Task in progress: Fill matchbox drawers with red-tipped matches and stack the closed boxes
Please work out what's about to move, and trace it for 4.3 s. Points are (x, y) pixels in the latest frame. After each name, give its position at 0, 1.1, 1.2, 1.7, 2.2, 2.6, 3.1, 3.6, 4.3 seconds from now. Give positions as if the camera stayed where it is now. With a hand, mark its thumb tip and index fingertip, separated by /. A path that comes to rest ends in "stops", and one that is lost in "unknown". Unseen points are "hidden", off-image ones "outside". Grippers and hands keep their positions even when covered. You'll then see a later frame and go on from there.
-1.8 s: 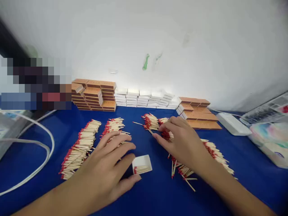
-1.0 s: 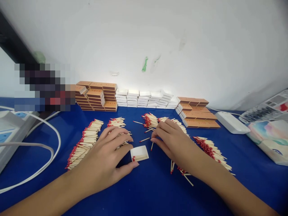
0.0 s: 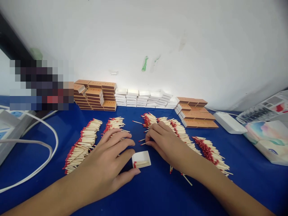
white matchbox drawer: (141, 160) (139, 156) (140, 155) (140, 158) (140, 158) (138, 153) (139, 155) (140, 156) (138, 153)
small bunch of red-tipped matches: (145, 143) (140, 156) hidden hidden hidden hidden hidden hidden hidden
small bunch of red-tipped matches: hidden hidden hidden (149, 131) (149, 132) (145, 142) hidden hidden hidden
left hand: (139, 165)/(137, 157) (137, 159)/(134, 153) (137, 160)/(135, 153) (138, 162)/(136, 156) (138, 163)/(136, 155) (136, 158)/(133, 151) (137, 159)/(134, 152) (138, 162)/(135, 155) (135, 157)/(132, 150)
right hand: (148, 139)/(149, 144) (143, 147)/(143, 148) (151, 136)/(149, 137) (153, 131)/(154, 133) (154, 130)/(156, 134) (148, 140)/(150, 143) (152, 134)/(152, 133) (153, 129)/(153, 131) (152, 132)/(153, 135)

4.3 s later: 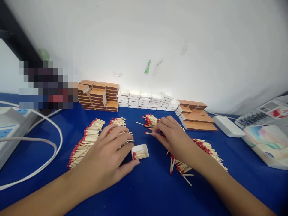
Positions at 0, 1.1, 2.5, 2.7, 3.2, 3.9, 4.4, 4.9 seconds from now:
small bunch of red-tipped matches: hidden (152, 131) (152, 133) (151, 133) (143, 145) hidden hidden hidden
right hand: (154, 132)/(155, 135) (157, 130)/(156, 133) (155, 133)/(158, 137) (155, 133)/(157, 135) (149, 141)/(149, 145) (155, 132)/(153, 132) (159, 134)/(160, 139) (154, 134)/(154, 134)

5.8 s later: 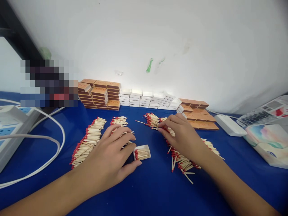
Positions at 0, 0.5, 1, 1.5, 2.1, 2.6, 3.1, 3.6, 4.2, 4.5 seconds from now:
small bunch of red-tipped matches: (154, 128) (153, 133) (153, 136) (151, 135) (142, 150) hidden hidden hidden hidden hidden
right hand: (160, 128)/(159, 130) (156, 132)/(159, 135) (156, 134)/(158, 137) (154, 133)/(156, 136) (148, 147)/(148, 150) (153, 136)/(151, 140) (157, 129)/(158, 131) (155, 132)/(157, 135) (153, 137)/(152, 138) (159, 129)/(159, 130)

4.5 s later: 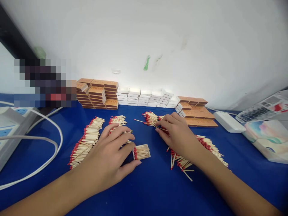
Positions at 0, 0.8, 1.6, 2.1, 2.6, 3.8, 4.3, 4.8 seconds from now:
small bunch of red-tipped matches: (155, 126) (152, 128) (141, 149) hidden hidden hidden hidden hidden
small bunch of red-tipped matches: hidden hidden hidden hidden (152, 126) (151, 133) (141, 148) hidden
right hand: (158, 128)/(157, 128) (155, 128)/(158, 131) (148, 145)/(147, 148) (156, 127)/(159, 129) (155, 126)/(157, 127) (153, 131)/(157, 133) (144, 146)/(145, 148) (155, 127)/(157, 127)

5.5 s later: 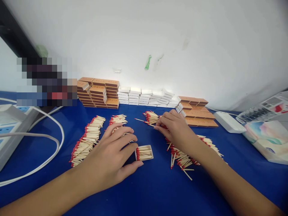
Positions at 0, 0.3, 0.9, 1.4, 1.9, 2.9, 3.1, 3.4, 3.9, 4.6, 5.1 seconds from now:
white matchbox drawer: (144, 153) (144, 152) (144, 153) (144, 154) (144, 153) (143, 149) (143, 150) (143, 151) (143, 151) (143, 151) (140, 146)
small bunch of red-tipped matches: hidden hidden hidden hidden hidden hidden hidden (151, 124) (150, 127) (151, 128) (148, 132)
left hand: (142, 157)/(139, 150) (142, 157)/(139, 150) (142, 157)/(139, 150) (142, 158)/(139, 150) (142, 158)/(138, 150) (141, 154)/(137, 148) (142, 155)/(138, 148) (142, 156)/(138, 149) (141, 156)/(138, 149) (141, 156)/(138, 148) (139, 150)/(134, 144)
right hand: (155, 126)/(158, 129) (157, 127)/(160, 129) (156, 128)/(158, 128) (156, 127)/(158, 129) (154, 128)/(155, 131) (158, 123)/(158, 125) (156, 126)/(156, 127) (154, 126)/(153, 125) (154, 127)/(156, 129) (154, 127)/(155, 130) (152, 131)/(153, 135)

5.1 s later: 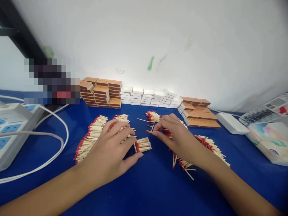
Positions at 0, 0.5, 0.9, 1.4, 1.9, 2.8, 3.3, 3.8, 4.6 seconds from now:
white matchbox drawer: (143, 145) (144, 147) (146, 153) (145, 153) (145, 151) (144, 147) (145, 150) (145, 151) (144, 149)
small bunch of red-tipped matches: (150, 132) (144, 144) hidden hidden hidden hidden hidden hidden hidden
small bunch of red-tipped matches: hidden hidden (153, 127) (153, 131) (155, 133) (144, 145) hidden hidden hidden
left hand: (141, 149)/(137, 143) (142, 151)/(138, 144) (144, 157)/(140, 150) (144, 158)/(140, 150) (144, 156)/(140, 149) (143, 152)/(139, 145) (143, 154)/(140, 148) (144, 157)/(140, 150) (143, 153)/(138, 146)
right hand: (154, 131)/(155, 134) (148, 142)/(148, 145) (158, 129)/(153, 126) (155, 130)/(157, 133) (156, 131)/(159, 133) (151, 142)/(150, 147) (159, 125)/(158, 125) (155, 125)/(152, 123) (155, 127)/(156, 129)

